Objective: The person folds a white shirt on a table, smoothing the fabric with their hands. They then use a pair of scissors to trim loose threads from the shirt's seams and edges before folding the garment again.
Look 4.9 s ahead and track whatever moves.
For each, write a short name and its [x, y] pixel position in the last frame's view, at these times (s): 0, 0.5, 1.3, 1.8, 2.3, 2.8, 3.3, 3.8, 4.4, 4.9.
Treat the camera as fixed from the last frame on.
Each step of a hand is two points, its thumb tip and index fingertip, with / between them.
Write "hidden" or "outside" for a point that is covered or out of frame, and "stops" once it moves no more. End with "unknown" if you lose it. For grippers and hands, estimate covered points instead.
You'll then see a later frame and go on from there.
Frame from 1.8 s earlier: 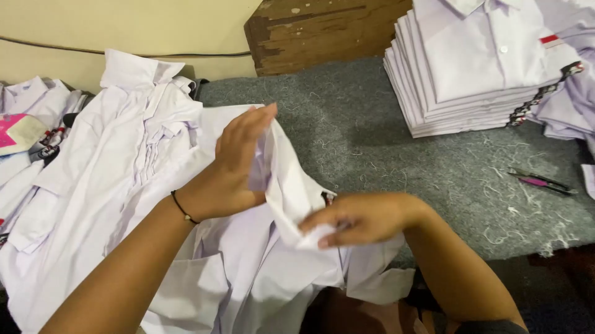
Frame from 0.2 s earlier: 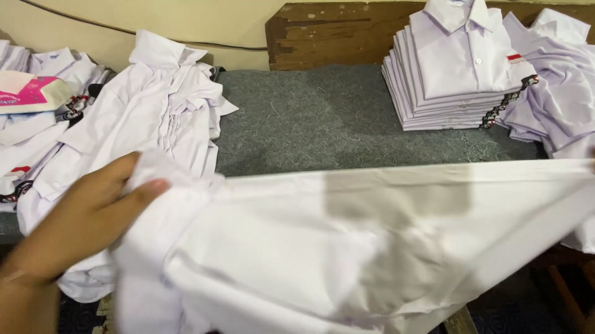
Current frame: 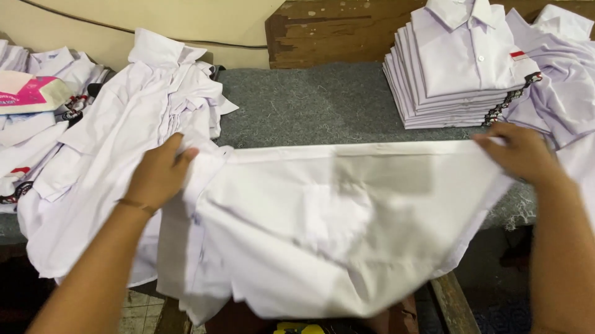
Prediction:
white shirt with chest pocket: [316, 218] [329, 218] [332, 215] [331, 216] [330, 216] [331, 212] [326, 218] [314, 212] [304, 208] [304, 216]
left hand: [194, 152]/[180, 153] [222, 148]/[217, 143] [224, 146]/[214, 140] [225, 147]/[215, 145] [224, 146]/[215, 145] [224, 147]/[215, 145] [221, 160]/[209, 151] [161, 173]/[158, 165] [273, 223]/[269, 194] [252, 251]/[270, 245]
right hand: [476, 140]/[477, 140] [433, 139]/[443, 152] [288, 192]/[291, 167] [440, 176]/[448, 159] [374, 178]/[379, 159] [357, 184]/[362, 163] [474, 197]/[493, 205] [491, 165]/[493, 179] [448, 153]/[456, 165] [443, 153]/[435, 143]

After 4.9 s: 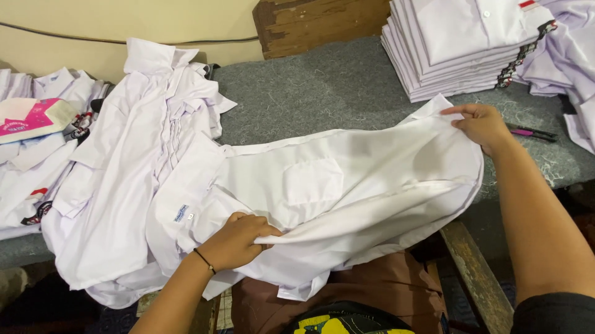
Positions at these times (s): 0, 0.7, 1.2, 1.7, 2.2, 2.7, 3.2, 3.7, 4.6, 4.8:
left hand: [265, 244]/[283, 236] [275, 176]/[264, 155] [258, 163]/[243, 147] [311, 164]/[299, 146] [271, 158]/[259, 142] stops
right hand: [453, 122]/[444, 113] [469, 129]/[456, 106] [451, 124]/[452, 99] [326, 164]/[329, 143] [432, 133]/[438, 116] [461, 170]/[485, 186] [486, 183]/[487, 194] [498, 179]/[503, 187] [484, 165]/[488, 155] [403, 151]/[402, 138]

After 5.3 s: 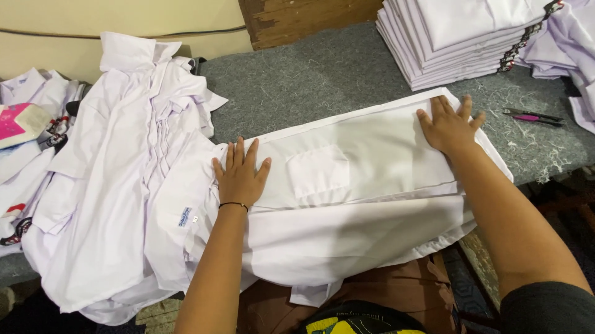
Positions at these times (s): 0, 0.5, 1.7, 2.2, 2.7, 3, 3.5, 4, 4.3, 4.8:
right hand: [421, 110]/[435, 98] [433, 111]/[431, 102] [464, 116]/[487, 91] [301, 184]/[304, 154] [449, 132]/[460, 112] [445, 118]/[468, 96] [274, 169]/[278, 139] [384, 121]/[393, 102] [433, 113]/[447, 98] [276, 177]/[277, 149]

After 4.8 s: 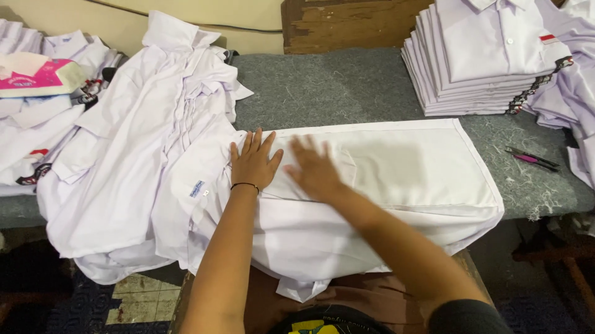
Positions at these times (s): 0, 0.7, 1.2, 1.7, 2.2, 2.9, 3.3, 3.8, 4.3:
left hand: [282, 150]/[273, 135] [279, 150]/[272, 136] [307, 147]/[306, 125] [304, 157]/[294, 136] [271, 153]/[259, 137] [310, 158]/[301, 138] [271, 155]/[259, 139] [355, 155]/[349, 136] [282, 160]/[271, 141]
right hand: [286, 168]/[292, 143] [417, 140]/[429, 125] [378, 143]/[380, 130] [374, 149]/[376, 131] [451, 147]/[461, 136] [371, 158]/[373, 138] [449, 151]/[459, 137] [325, 169]/[325, 150] [386, 156]/[388, 138]

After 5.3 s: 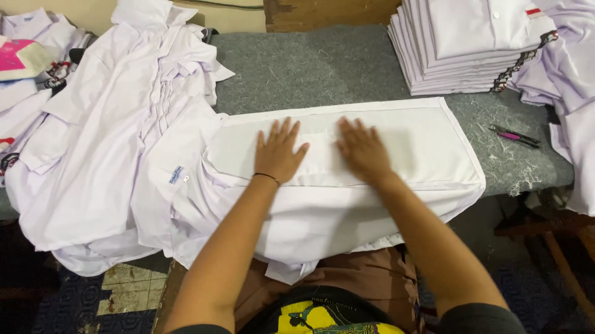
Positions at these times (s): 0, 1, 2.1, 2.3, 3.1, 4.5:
left hand: [308, 143]/[298, 123] [331, 132]/[315, 113] [319, 146]/[309, 125] [316, 157]/[308, 133] [308, 153]/[295, 128] [256, 142]/[244, 126]
right hand: [341, 144]/[341, 123] [313, 139]/[313, 119] [324, 151]/[327, 129] [334, 158]/[336, 133] [353, 152]/[359, 129] [275, 141]/[277, 119]

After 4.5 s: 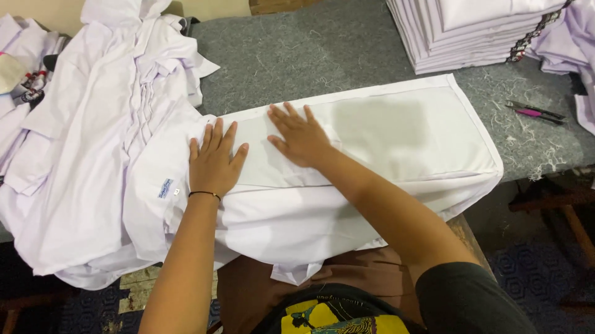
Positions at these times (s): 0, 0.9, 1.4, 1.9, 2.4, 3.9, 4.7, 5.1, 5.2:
right hand: [268, 140]/[269, 114] [398, 107]/[416, 85] [283, 155]/[284, 125] [432, 107]/[447, 86] [335, 146]/[339, 120] [301, 150]/[301, 122] [329, 144]/[333, 117] [312, 140]/[306, 120] [342, 126]/[344, 103]

